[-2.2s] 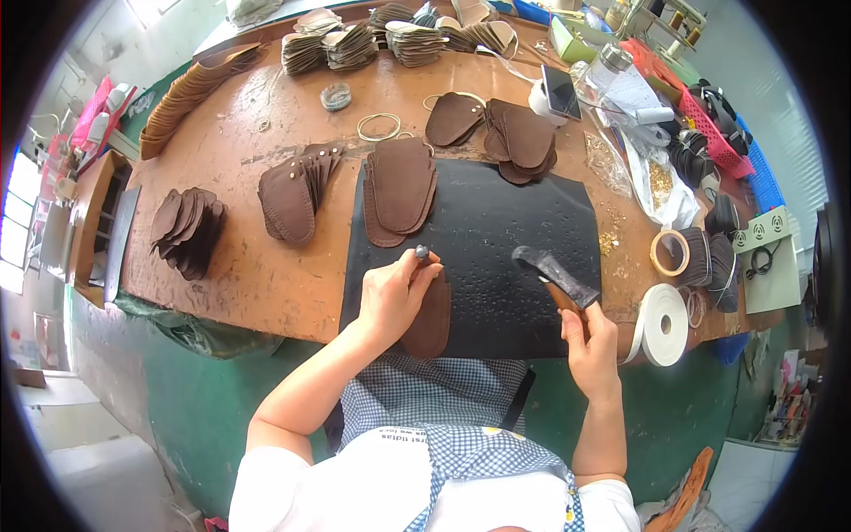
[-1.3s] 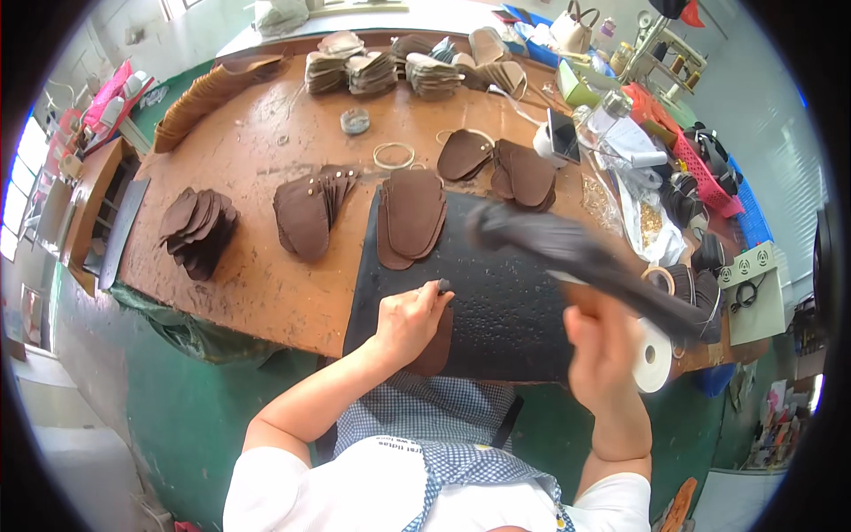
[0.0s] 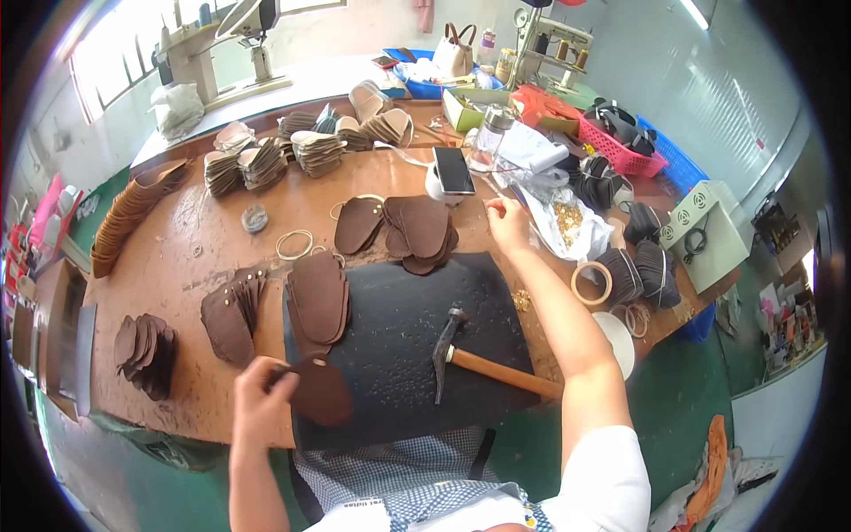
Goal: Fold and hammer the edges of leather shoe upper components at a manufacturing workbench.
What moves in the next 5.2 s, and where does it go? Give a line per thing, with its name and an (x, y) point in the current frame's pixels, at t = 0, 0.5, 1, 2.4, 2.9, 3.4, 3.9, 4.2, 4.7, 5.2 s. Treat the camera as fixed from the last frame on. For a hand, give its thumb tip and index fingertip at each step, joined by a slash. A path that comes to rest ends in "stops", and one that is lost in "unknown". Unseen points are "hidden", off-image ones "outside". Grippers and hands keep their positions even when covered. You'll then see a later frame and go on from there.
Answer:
small metal rivet punch: (278, 376) (285, 387) (314, 413) (294, 344) (289, 326) (284, 305) (315, 383) (327, 383) (345, 386) (352, 385)
brown leather piece: (319, 392) (227, 341) stops
brown leather piece: (320, 298) (320, 298) (320, 298) (320, 298) (317, 298) (308, 313) (353, 407) (366, 406) (377, 415) (379, 416)
left hand: (293, 379)/(287, 374) (286, 381)/(286, 377) (317, 403)/(315, 397) (301, 331)/(296, 330) (316, 289)/(304, 266) (299, 300)/(294, 284) (335, 384)/(333, 383) (356, 395)/(348, 383) (368, 394)/(366, 388) (370, 393)/(371, 386)
right hand: (487, 208)/(489, 205) (431, 181)/(465, 171) (434, 183)/(464, 168) (478, 381)/(478, 354) (525, 317)/(525, 311) (519, 307)/(520, 307) (534, 308)/(535, 305) (522, 307)/(515, 303) (389, 389)/(381, 382) (389, 391)/(381, 385)

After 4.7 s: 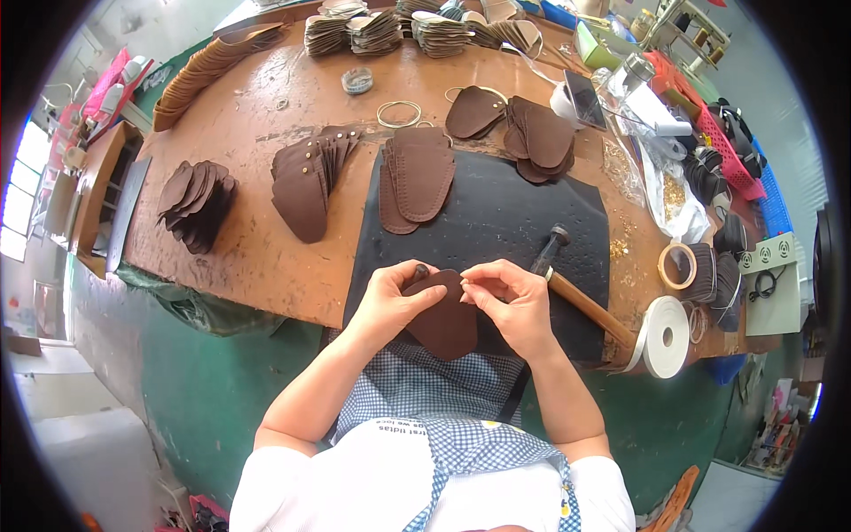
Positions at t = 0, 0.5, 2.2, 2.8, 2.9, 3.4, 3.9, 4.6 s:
brown leather piece: (443, 315) (444, 316) (436, 323) (436, 322) (438, 322) (436, 330) (436, 333) (439, 321)
small brass rivet: (464, 282) hidden (451, 292) (451, 294) (451, 294) (452, 296) (452, 302) hidden
left hand: (443, 288)/(441, 282) (446, 288)/(447, 281) (444, 288)/(443, 287) (444, 286)/(440, 289) (444, 283)/(443, 286) (444, 296)/(447, 294) (446, 302)/(451, 299) (445, 293)/(447, 291)
right hand: (468, 290)/(463, 279) (466, 292)/(462, 283) (456, 295)/(459, 279) (453, 298)/(460, 278) (456, 294)/(459, 283) (463, 302)/(460, 294) (468, 313)/(456, 309) (459, 303)/(463, 272)

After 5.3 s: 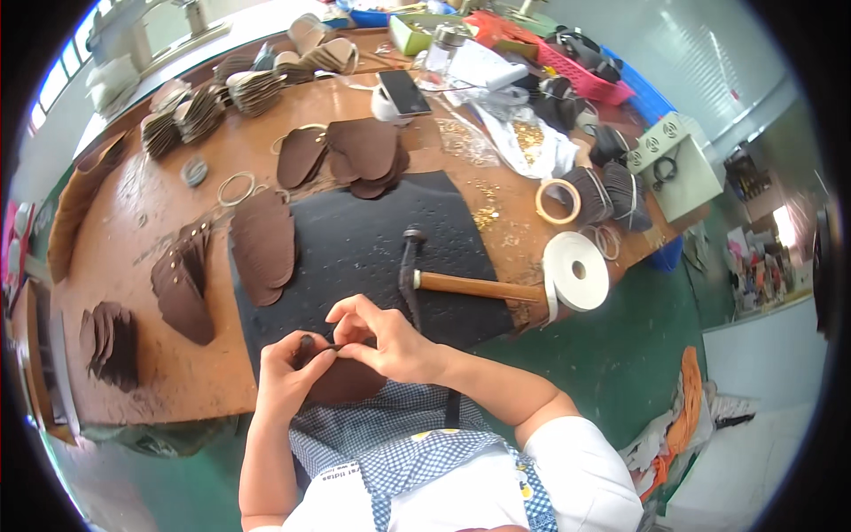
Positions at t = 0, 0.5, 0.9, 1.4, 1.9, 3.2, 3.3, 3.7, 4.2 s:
small metal rivet punch: (306, 346) (311, 358) hidden hidden hidden hidden hidden (295, 452) (271, 361)
brown leather piece: (343, 376) (300, 320) (305, 344) (302, 342) (299, 346) (303, 346) (309, 360) (326, 410) (322, 375)
small brass rivet: hidden hidden hidden hidden hidden (336, 361) (344, 375) (341, 393) (322, 340)
left hand: (330, 354)/(324, 354) (299, 354)/(307, 334) (327, 393)/(335, 368) (336, 400)/(341, 365) (341, 404)/(342, 365) (326, 402)/(319, 378) (322, 411)/(323, 393) (297, 410)/(295, 404) (284, 357)/(273, 344)
right hand: (344, 353)/(333, 319) (504, 190)/(506, 188) (501, 186)/(505, 185) (373, 313)/(364, 307) (352, 351)/(346, 349) (360, 346)/(354, 338) (373, 349)/(367, 345) (407, 321)/(405, 319) (441, 292)/(439, 287)

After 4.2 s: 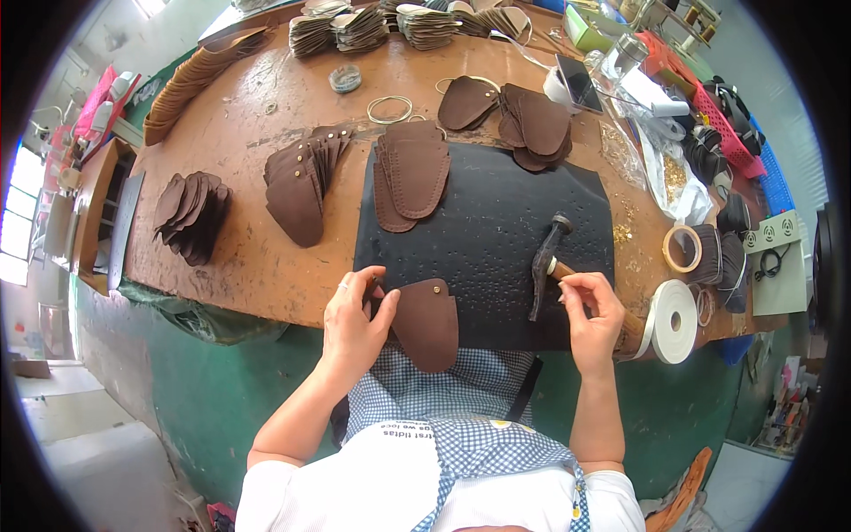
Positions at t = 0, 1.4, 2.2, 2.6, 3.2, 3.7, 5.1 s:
wooden-handled hammer: (562, 273) (562, 273) (562, 273) (562, 273) (562, 273) (562, 273) (560, 301)
small metal rivet punch: (371, 290) (420, 293) (385, 259) (340, 246) (324, 66) (328, 75) (423, 267)
left hand: (387, 291)/(380, 274) (426, 295)/(431, 286) (396, 266)/(407, 255) (353, 251)/(352, 239) (334, 71)/(323, 72) (337, 81)/(327, 80) (432, 283)/(425, 276)

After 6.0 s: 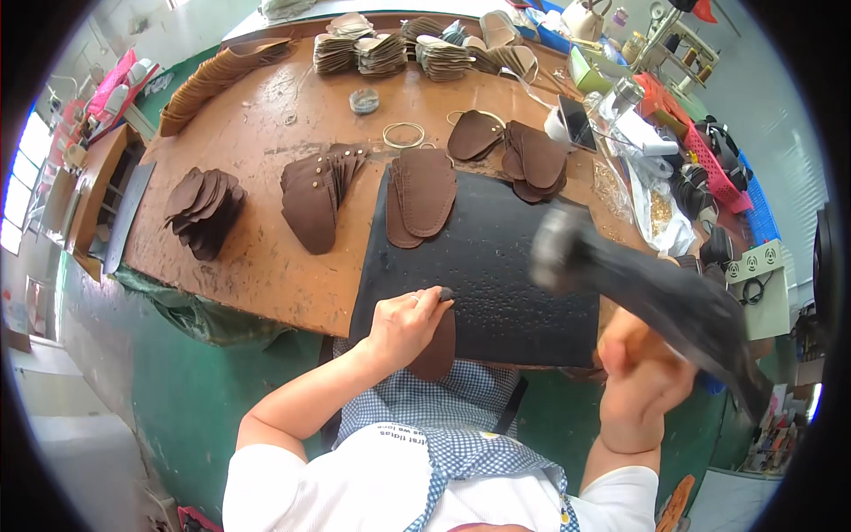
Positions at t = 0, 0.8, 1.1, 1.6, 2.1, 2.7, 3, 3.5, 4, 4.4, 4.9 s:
wooden-handled hammer: (641, 303) (560, 285) (566, 290) stops
small metal rivet punch: (445, 294) (392, 291) (371, 289) (295, 202) (421, 142) (445, 121) (357, 90) (290, 277) (296, 278) (295, 279) (278, 260)
brown leather piece: (435, 343) (425, 336) (405, 316) (313, 214) (310, 200) stops
small brass rivet: hidden (433, 303) (420, 287) hidden hidden hidden hidden hidden hidden hidden hidden
bunch of riveted brown leather pieces: (473, 136) (473, 136) (473, 136) (473, 136) (473, 136) (467, 139) (412, 102) (335, 265) (340, 267) (339, 267) (320, 248)
left hand: (446, 304)/(437, 295) (414, 312)/(403, 287) (396, 301)/(386, 290) (310, 196)/(299, 190) (424, 145)/(418, 138) (454, 136)/(438, 130) (384, 94)/(378, 96) (314, 265)/(312, 262) (319, 270)/(318, 266) (318, 270)/(316, 267) (298, 248)/(298, 246)
right hand: (585, 342)/(584, 287) (558, 298)/(561, 285) (544, 316)/(545, 297) (536, 318)/(539, 298) (544, 321)/(547, 303) (539, 329)/(540, 314) (543, 326)/(543, 313) (552, 318)/(550, 308) stops

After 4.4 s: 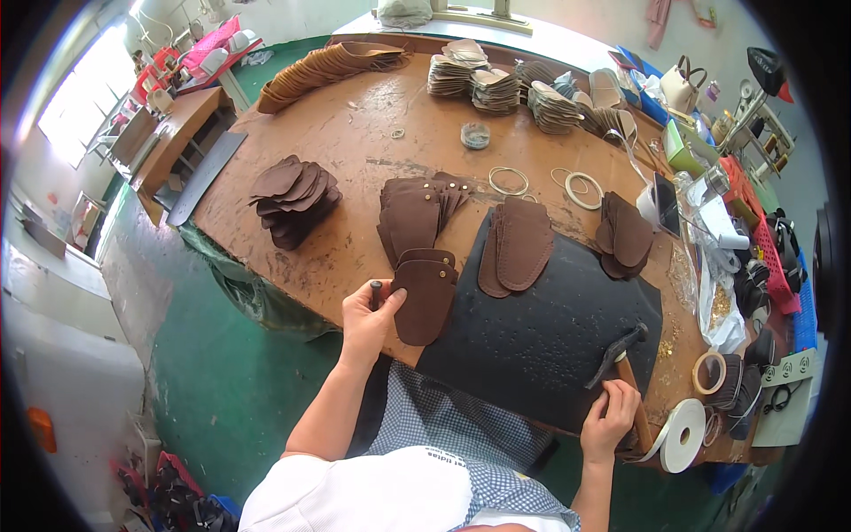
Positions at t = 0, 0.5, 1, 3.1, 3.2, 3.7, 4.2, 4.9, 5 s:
small metal rivet punch: (375, 293) (363, 270) (450, 223) hidden hidden (506, 241) (474, 325) (481, 329) (485, 332)
bunch of riveted brown leather pieces: (424, 295) (409, 271) (404, 214) stops
stack of plain brown leather pieces: (625, 233) (625, 233) (625, 233) (508, 245) stops
brown leather piece: hidden hidden hidden (505, 249) (503, 252) (520, 263) (496, 368) (501, 375) (501, 376)
left hand: (401, 291)/(399, 287) (387, 264)/(386, 261) (461, 218)/(460, 212) (525, 236)/(524, 200) (526, 240)/(526, 208) (514, 236)/(516, 232) (502, 349)/(501, 337) (507, 347)/(506, 339) (509, 349)/(509, 342)
right hand: (606, 395)/(607, 385) (605, 395)/(606, 385) (602, 392)/(604, 385) (607, 387)/(610, 382) (641, 380)/(642, 375) (664, 351)/(666, 352) (665, 352)/(669, 347) (601, 360)/(601, 354) (559, 364)/(561, 355)

